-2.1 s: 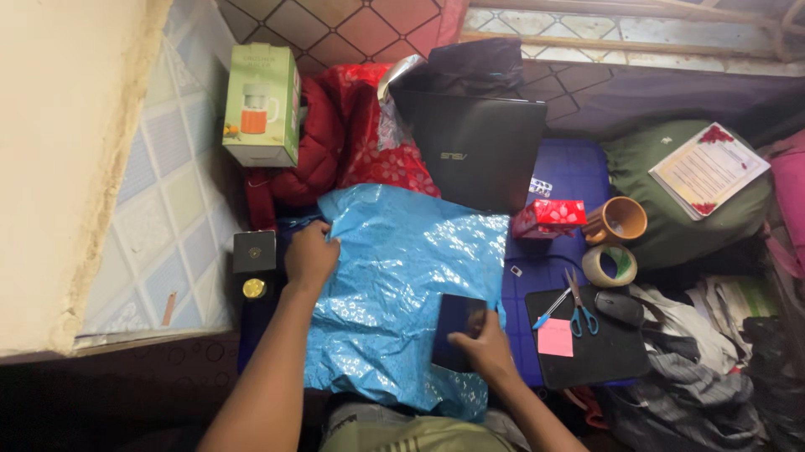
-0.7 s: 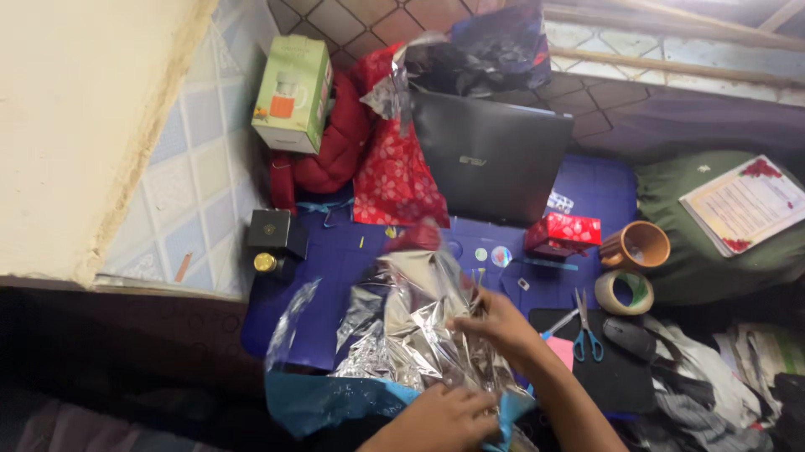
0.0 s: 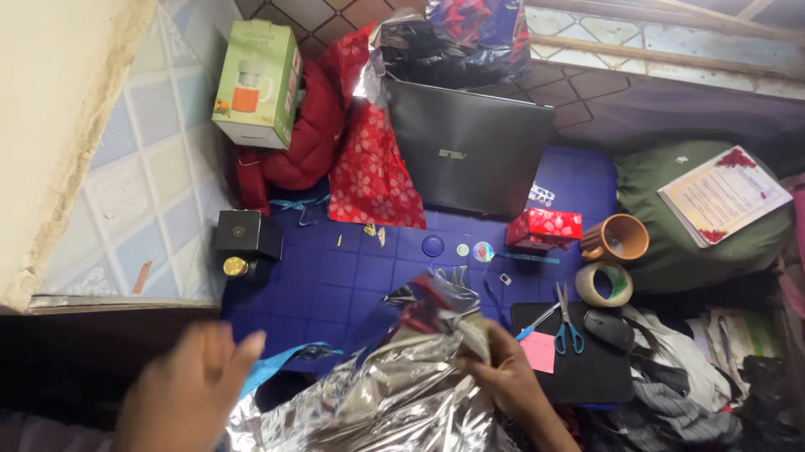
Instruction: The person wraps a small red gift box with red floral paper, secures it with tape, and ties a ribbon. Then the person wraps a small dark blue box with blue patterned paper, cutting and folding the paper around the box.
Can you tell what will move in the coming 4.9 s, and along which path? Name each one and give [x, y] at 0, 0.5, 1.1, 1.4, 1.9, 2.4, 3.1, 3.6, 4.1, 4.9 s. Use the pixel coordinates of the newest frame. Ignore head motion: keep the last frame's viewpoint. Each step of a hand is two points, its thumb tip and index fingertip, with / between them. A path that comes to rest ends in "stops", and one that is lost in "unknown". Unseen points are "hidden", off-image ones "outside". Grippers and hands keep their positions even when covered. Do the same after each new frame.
blue patterned wrapping paper with silver backing: [384, 383] [420, 387] [382, 386] [363, 359] [331, 347] [339, 342] [343, 335] [342, 341] [339, 341] [335, 335]
small dark blue 24K box: hidden hidden hidden hidden hidden hidden [511, 290] [463, 294] [435, 301] [441, 280]
left hand: [258, 357]/[232, 348] [340, 383]/[286, 358] [278, 334]/[259, 338] [277, 300]/[233, 287] [408, 304]/[402, 280] [339, 268]/[343, 254] [350, 258]/[353, 247] [331, 268]/[339, 251] [401, 254]/[392, 245] [406, 243]/[396, 221]
right hand: [459, 362]/[460, 325] [464, 359]/[457, 326] [472, 359]/[476, 329] [458, 347]/[468, 335] [465, 356]/[472, 328] [450, 316]/[489, 297] [515, 322]/[522, 300] [454, 332]/[484, 315] [428, 337]/[458, 311] [416, 310]/[463, 301]

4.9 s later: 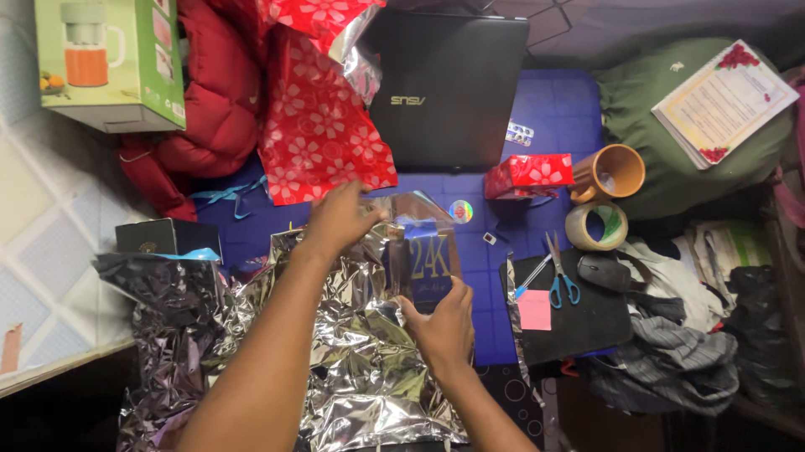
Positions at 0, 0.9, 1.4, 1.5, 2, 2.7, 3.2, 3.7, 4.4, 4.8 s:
left hand: [380, 218]/[364, 193] [403, 245]/[411, 239] [449, 285]/[447, 238] [448, 285]/[445, 238] [450, 319]/[441, 241] [439, 274]/[445, 231] [337, 238]/[354, 221] [289, 229]/[296, 216] [196, 276]/[225, 248] [241, 279]/[248, 244]
right hand: [403, 298]/[455, 278] [464, 249]/[462, 244] [465, 250]/[467, 236] [477, 244]/[484, 229] [466, 230]/[467, 241] [449, 267]/[443, 231] [439, 267]/[443, 233] [441, 269]/[436, 231] [439, 274]/[431, 221] [438, 272]/[422, 238]

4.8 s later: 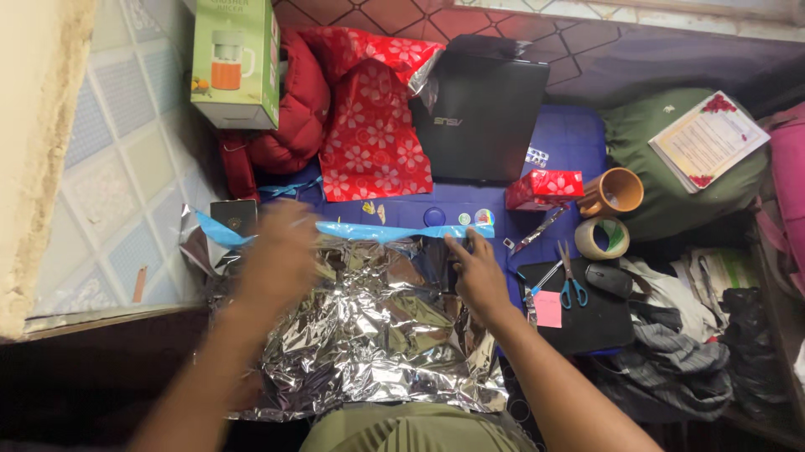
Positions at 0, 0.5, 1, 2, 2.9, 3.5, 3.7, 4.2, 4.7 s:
blue patterned wrapping paper with silver backing: [355, 316] [347, 318] [360, 313] [358, 308] [368, 306] [353, 305] stops
small dark blue 24K box: [440, 261] [440, 261] [442, 255] [445, 246] [453, 270] [460, 280] stops
left hand: [309, 250]/[316, 222] [431, 268]/[435, 246] [391, 235]/[372, 215] [420, 213]/[407, 188] [437, 198]/[430, 192] [447, 253]/[444, 243] [445, 257]/[441, 247] [427, 269]/[431, 266] [467, 295]/[469, 255]
right hand: [458, 266]/[447, 236] [458, 265]/[450, 232] [436, 248]/[432, 212] [438, 254]/[483, 216] [440, 283]/[475, 251] [459, 256]/[485, 231] [490, 237]/[485, 207] [494, 260]/[499, 257] [497, 276]/[492, 269]

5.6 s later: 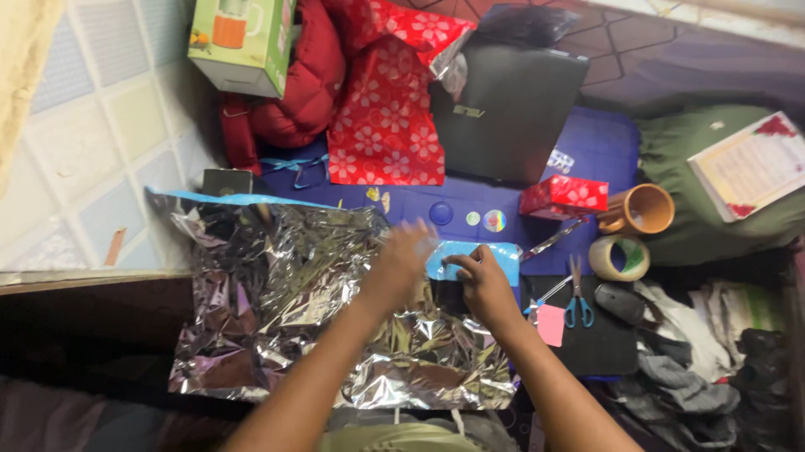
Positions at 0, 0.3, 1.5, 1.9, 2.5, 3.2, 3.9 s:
blue patterned wrapping paper with silver backing: [340, 304] [346, 309] [334, 317] [335, 320] [348, 322] [350, 317] [369, 326]
left hand: [415, 261]/[434, 235] [346, 220]/[356, 211] [427, 244]/[429, 213] [398, 298]/[396, 249] [359, 254]/[371, 248] [421, 256]/[409, 237] [407, 263]/[402, 254]
right hand: [458, 276]/[448, 261] [446, 279]/[445, 268] [437, 270]/[436, 255] [436, 270]/[433, 255] [440, 273]/[435, 260] stops

